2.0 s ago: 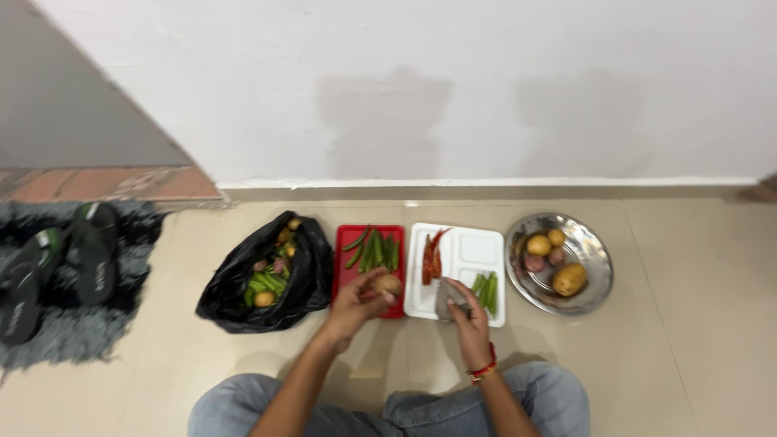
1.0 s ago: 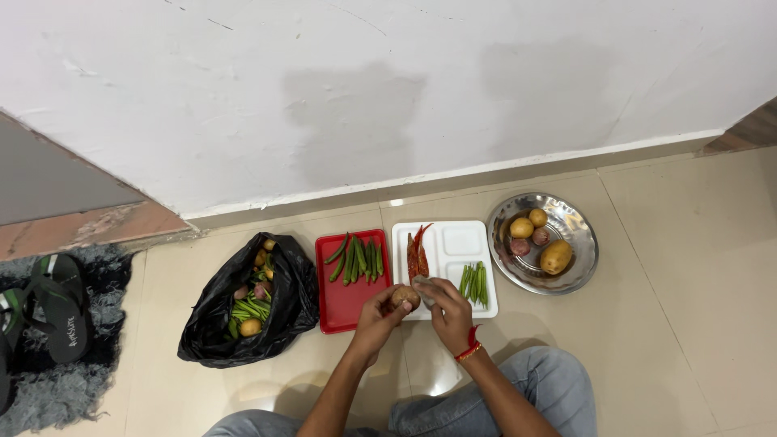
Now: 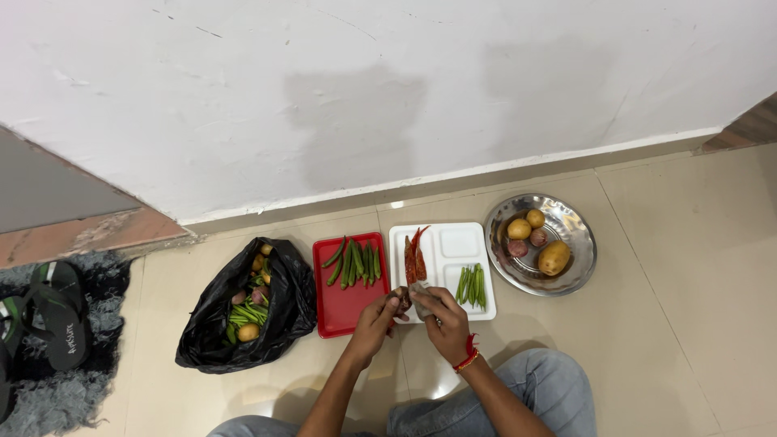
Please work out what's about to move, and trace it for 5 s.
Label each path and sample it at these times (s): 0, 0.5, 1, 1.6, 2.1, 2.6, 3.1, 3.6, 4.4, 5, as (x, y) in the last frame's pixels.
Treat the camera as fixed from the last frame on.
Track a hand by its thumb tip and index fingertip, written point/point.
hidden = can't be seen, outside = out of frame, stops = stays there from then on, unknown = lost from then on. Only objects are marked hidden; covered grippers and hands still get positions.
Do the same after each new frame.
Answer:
left hand: (397, 299)/(407, 297) (396, 298)/(403, 293) (405, 306)/(399, 289) (407, 313)/(389, 288) (404, 312)/(388, 291) (412, 304)/(397, 286) (416, 312)/(401, 284) (406, 306)/(395, 283) (407, 306)/(402, 284) (409, 313)/(403, 287)
right hand: (429, 307)/(415, 289) (423, 311)/(407, 293) (429, 306)/(415, 287) (430, 311)/(405, 297) (425, 314)/(404, 301) (428, 313)/(416, 293) (438, 307)/(417, 290) (431, 310)/(407, 296) (436, 305)/(417, 284) (434, 305)/(416, 289)

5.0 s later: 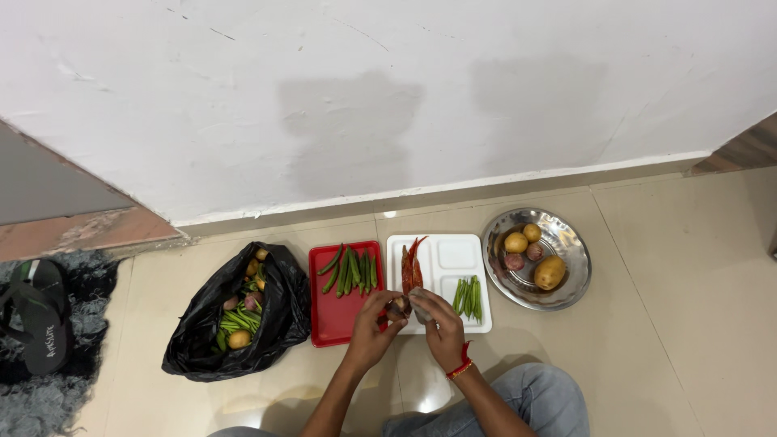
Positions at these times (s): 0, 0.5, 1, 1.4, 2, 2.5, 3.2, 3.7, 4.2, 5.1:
left hand: (403, 322)/(399, 296) (399, 324)/(389, 287) (392, 324)/(394, 290) (395, 323)/(400, 294) (404, 311)/(399, 293) (399, 310)/(394, 291) (390, 297)/(395, 290) (402, 312)/(398, 291) (410, 320)/(400, 295) (401, 309)/(399, 291)
right hand: (429, 315)/(411, 298) (424, 321)/(405, 305) (429, 323)/(407, 304) (430, 322)/(410, 305) (427, 312)/(418, 289) (410, 319)/(409, 301) (405, 327)/(410, 298) (414, 318)/(413, 294) stops

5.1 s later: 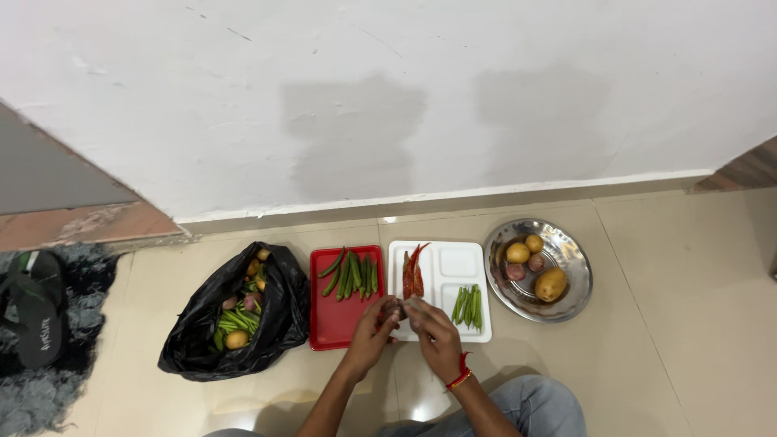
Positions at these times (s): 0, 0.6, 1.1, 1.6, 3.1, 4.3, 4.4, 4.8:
left hand: (398, 315)/(396, 297) (396, 306)/(401, 301) (394, 307)/(395, 307) (397, 310)/(399, 302) (403, 326)/(399, 299) stops

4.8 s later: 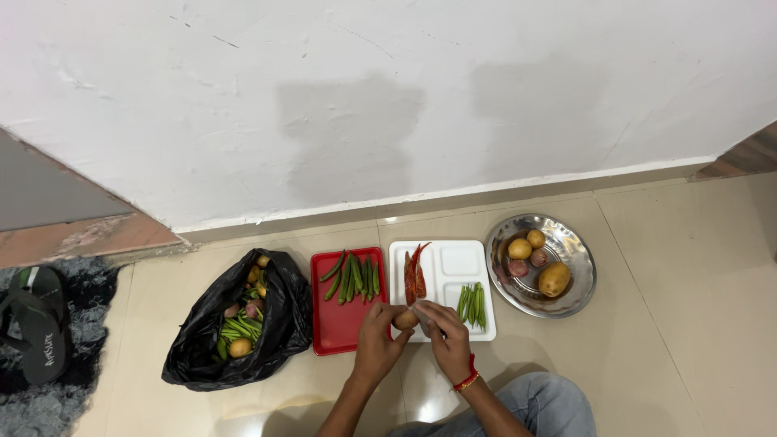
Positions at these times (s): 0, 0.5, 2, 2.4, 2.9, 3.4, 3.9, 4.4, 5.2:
small brown potato: (404, 318) (406, 318) hidden (532, 284) stops
grey cloth: (422, 317) hidden (539, 276) (456, 307) (441, 306) (452, 294) (469, 294) (455, 298) (422, 310)
thin green chili: hidden hidden hidden hidden hidden hidden hidden (326, 296) (405, 317)
left hand: (409, 331)/(402, 308) (406, 330)/(402, 306) (312, 285)/(313, 278) (272, 311)/(265, 295) (246, 324)/(241, 310) (252, 308)/(248, 306) (248, 311)/(244, 302) (314, 305)/(319, 299) (401, 320)/(412, 316)
right hand: (429, 320)/(418, 303) (428, 328)/(413, 312) (545, 273)/(547, 258) (461, 303)/(456, 285) (445, 302)/(437, 287) (459, 286)/(447, 277) (469, 298)/(466, 272) (453, 297)/(457, 279) (427, 325)/(410, 309)

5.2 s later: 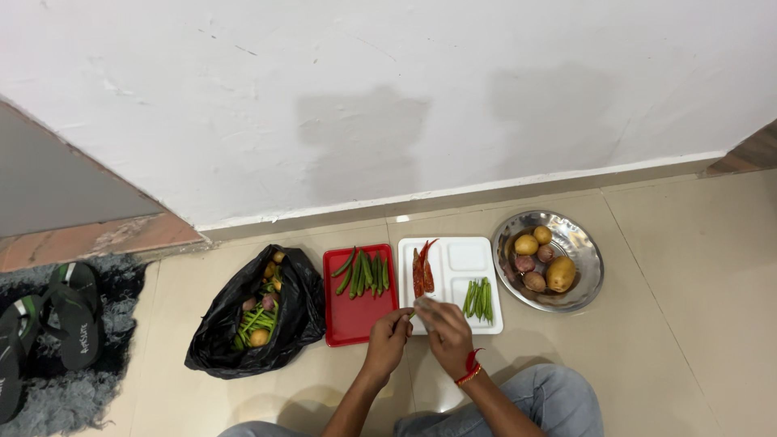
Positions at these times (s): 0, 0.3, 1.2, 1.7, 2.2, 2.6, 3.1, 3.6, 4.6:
grey cloth: (425, 308) (429, 305) (427, 306) (437, 305) (421, 311) (423, 317) (422, 329) (419, 329) (446, 309)
thin green chili: (409, 316) (412, 314) (413, 309) (416, 303) (408, 313) (410, 314) (421, 314) (409, 317) (395, 295)
left hand: (406, 318)/(417, 314) (407, 317)/(419, 310) (406, 312)/(420, 310) (402, 311)/(414, 303) (406, 315)/(416, 307) (403, 312)/(410, 310) (403, 319)/(409, 315) (404, 313)/(410, 318) (381, 314)/(384, 295)
right hand: (431, 323)/(414, 307) (433, 320)/(418, 305) (433, 319)/(418, 305) (438, 313)/(429, 296) (427, 321)/(415, 305) (427, 325)/(418, 306) (425, 340)/(419, 316) (424, 338)/(414, 316) (446, 308)/(451, 293)

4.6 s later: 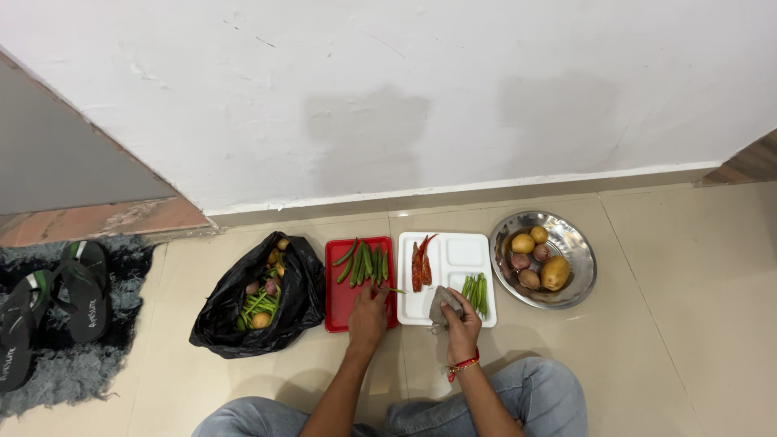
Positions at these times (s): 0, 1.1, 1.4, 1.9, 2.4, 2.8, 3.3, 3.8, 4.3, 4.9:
grey cloth: (443, 306) (419, 310) (445, 305) (438, 307) (419, 311) (417, 312) (421, 297) (422, 296) (429, 292) (414, 298)
thin green chili: (393, 290) (390, 313) (385, 324) (389, 303) (403, 309) (416, 297) (410, 285) (408, 293) (411, 293) (414, 290)
left hand: (379, 308)/(383, 289) (393, 312)/(396, 305) (368, 326)/(375, 316) (382, 316)/(382, 313) (400, 311)/(407, 305) (401, 310)/(410, 303) (399, 299)/(408, 289) (400, 301)/(409, 292) (403, 298)/(410, 287) (401, 297)/(412, 297)
right hand: (443, 305)/(448, 290) (425, 319)/(416, 295) (444, 303)/(445, 289) (434, 307)/(434, 291) (421, 320)/(410, 300) (425, 321)/(410, 299) (427, 305)/(414, 283) (428, 302)/(417, 281) (430, 300)/(418, 279) (419, 304)/(405, 291)

